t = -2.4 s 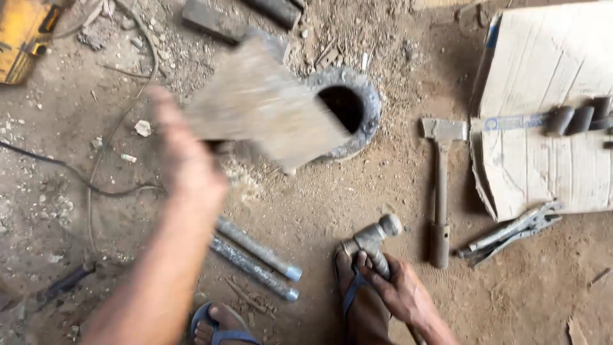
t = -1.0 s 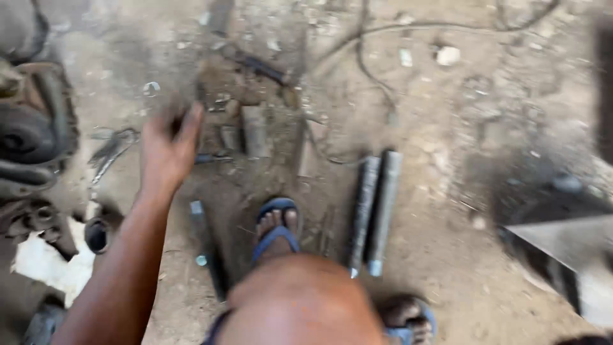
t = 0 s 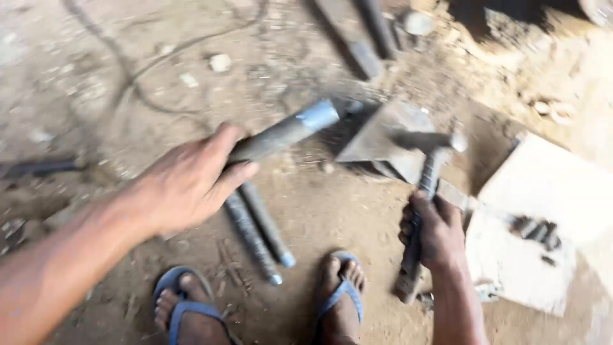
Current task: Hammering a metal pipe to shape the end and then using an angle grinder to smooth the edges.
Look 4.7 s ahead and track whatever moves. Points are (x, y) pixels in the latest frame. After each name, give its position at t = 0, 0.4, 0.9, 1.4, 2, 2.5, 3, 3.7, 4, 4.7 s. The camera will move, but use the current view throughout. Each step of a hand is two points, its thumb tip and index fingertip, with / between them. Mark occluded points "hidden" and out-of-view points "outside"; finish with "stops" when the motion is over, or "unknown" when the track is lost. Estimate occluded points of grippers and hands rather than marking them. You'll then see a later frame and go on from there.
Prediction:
ball-peen hammer with rebar handle: (426, 192) (446, 191) (466, 183) (462, 178) (468, 191) (433, 201) (523, 208) (441, 195) (446, 185) (424, 200)
steel pipe with shiny end: (251, 150) (343, 129) (319, 133) (333, 135) (320, 126) (336, 134) (328, 134) (332, 147) (339, 137) (342, 126)
left hand: (261, 166)/(252, 150) (336, 135)/(320, 137) (311, 131)/(302, 126) (353, 135)/(316, 138) (313, 149)/(302, 146) (345, 135)/(329, 134) (317, 131)/(320, 126) (338, 153)/(336, 133) (356, 142)/(342, 117) (341, 140)/(351, 130)
right hand: (441, 193)/(432, 213) (446, 204)/(420, 217) (469, 187)/(445, 210) (460, 181)/(449, 213) (471, 206)/(435, 224) (437, 212)/(410, 234) (504, 210)/(483, 223) (443, 193)/(424, 231) (452, 180)/(427, 219) (425, 204)/(408, 230)

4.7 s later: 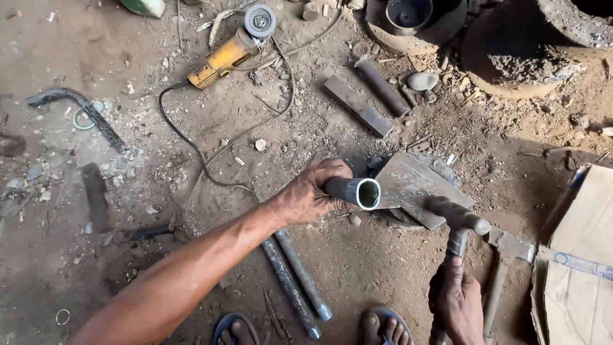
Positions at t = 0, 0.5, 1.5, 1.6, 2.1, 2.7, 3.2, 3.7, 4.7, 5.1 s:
ball-peen hammer with rebar handle: (455, 251) (457, 250) (472, 231) (458, 233) (490, 252) (462, 244) (431, 288) (413, 287) (495, 232) (445, 206)
steel pipe with shiny end: (340, 187) (342, 188) (349, 186) (345, 198) (348, 195) (348, 194) (341, 190) (340, 193) (344, 199) (348, 201)
left hand: (344, 199)/(351, 189) (358, 204)/(347, 194) (344, 192)/(341, 194) (350, 195)/(343, 198) (343, 200)/(328, 202) (339, 210)/(377, 202) (350, 208)/(342, 175) (339, 214)/(349, 210) (364, 199)/(344, 200) (355, 204)/(346, 194)
right hand: (456, 255)/(443, 286) (463, 255)/(449, 289) (448, 261)/(452, 273) (461, 241)/(446, 272) (472, 280)/(464, 272) (457, 248)/(447, 277) (428, 299)/(437, 320) (421, 300)/(430, 294) (495, 243)/(468, 258) (438, 205)/(433, 235)

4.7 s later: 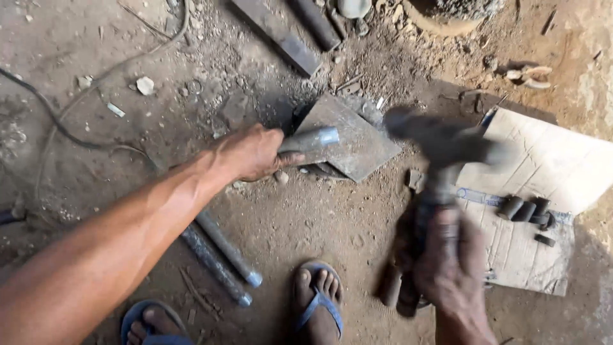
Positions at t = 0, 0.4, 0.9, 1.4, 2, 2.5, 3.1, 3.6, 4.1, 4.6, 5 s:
ball-peen hammer with rebar handle: (436, 196) (378, 162) (380, 240) (356, 245) (334, 250) (335, 249) (339, 257) stops
steel pipe with shiny end: (263, 151) (269, 151) (251, 133) (240, 140) (251, 154) (255, 160) (195, 167) (252, 157) (260, 219) (251, 234) (222, 254)
short solid metal cylinder: (511, 208) (511, 208) (511, 208) (511, 208) (511, 208) (511, 208) (511, 208) (502, 199) (395, 211) (355, 219) (363, 242)
left hand: (287, 151)/(263, 152) (277, 154)/(266, 143) (273, 158)/(252, 142) (249, 148)/(257, 145) (264, 154)/(266, 148) (269, 169)/(264, 154) (214, 140)/(218, 173) (287, 148)/(257, 172) (311, 222)/(298, 216) (312, 232)/(331, 202) (314, 261)/(338, 228)
right hand: (432, 205)/(400, 219) (371, 160)/(364, 192) (374, 235)/(374, 254) unknown

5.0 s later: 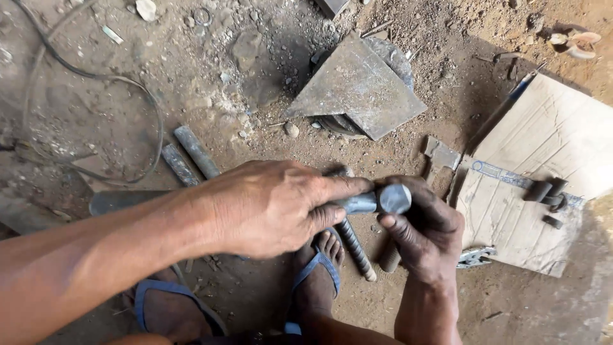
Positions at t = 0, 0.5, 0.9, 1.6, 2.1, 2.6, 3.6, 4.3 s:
steel pipe with shiny end: (235, 203) (218, 202) (253, 196) (274, 193) (279, 193) (274, 195) (257, 207) (251, 204)
short solid metal cylinder: (394, 198) (386, 238) (390, 238) (385, 254) (391, 252) (390, 252) (385, 230) (376, 223)
left hand: (336, 217)/(360, 187) (321, 227)/(319, 243) (324, 247)/(356, 223) (332, 245)/(361, 211) (331, 244)/(366, 214) (331, 249)/(366, 217) (334, 242)/(328, 233) (329, 238)/(326, 226)
right hand: (384, 219)/(389, 189) (382, 256)/(396, 232) (391, 250)/(412, 244) (396, 269)/(403, 253) (393, 291)/(406, 265) (391, 283)/(403, 264) (377, 227)/(398, 233) (371, 234)/(388, 223)

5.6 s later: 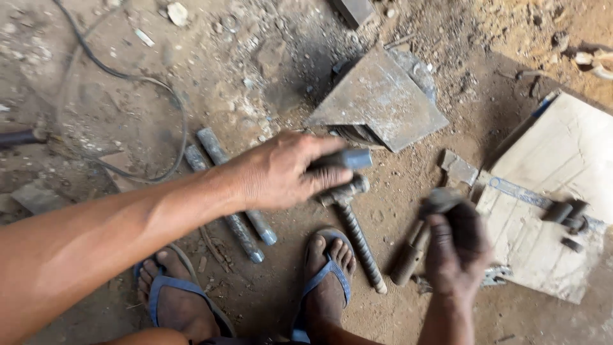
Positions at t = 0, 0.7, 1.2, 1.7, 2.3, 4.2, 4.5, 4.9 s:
steel pipe with shiny end: (287, 161) (257, 75) (264, 70) (278, 98) (252, 131) (277, 152) stops
short solid metal cylinder: (442, 203) (515, 223) (515, 222) (515, 223) (516, 223) hidden hidden hidden
left hand: (345, 186)/(349, 176) (315, 101)/(324, 66) (323, 96)/(331, 67) (304, 110)/(303, 93) (286, 107)/(279, 93) outside outside outside
right hand: (429, 218)/(441, 203) (509, 225)/(520, 232) stops

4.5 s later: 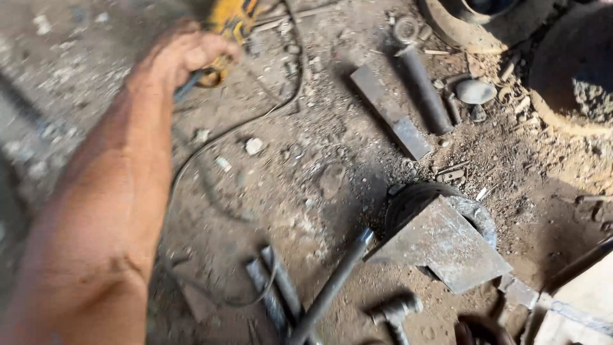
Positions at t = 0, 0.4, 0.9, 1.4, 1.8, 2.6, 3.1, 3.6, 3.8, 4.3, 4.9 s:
yellow angle grinder: (228, 29) (230, 89) (165, 321) outside outside outside outside (77, 308) (24, 326) (0, 202) (27, 191)
small grinding disc: outside hidden (183, 145) (302, 261) (311, 274) (292, 197) outside outside outside hidden hidden
left hand: (242, 72)/(218, 59) outside/(191, 249) (117, 266)/(107, 155) (226, 335)/(190, 203) outside/(208, 248) (192, 317)/(196, 220) outside outside/(65, 142) outside/(13, 127) outside outside/(9, 144)
right hand: (470, 315)/(469, 309) (99, 340)/(269, 143) outside/(186, 320) (306, 241)/(326, 267) outside/(342, 185) (283, 199)/(288, 182) outside outside unknown

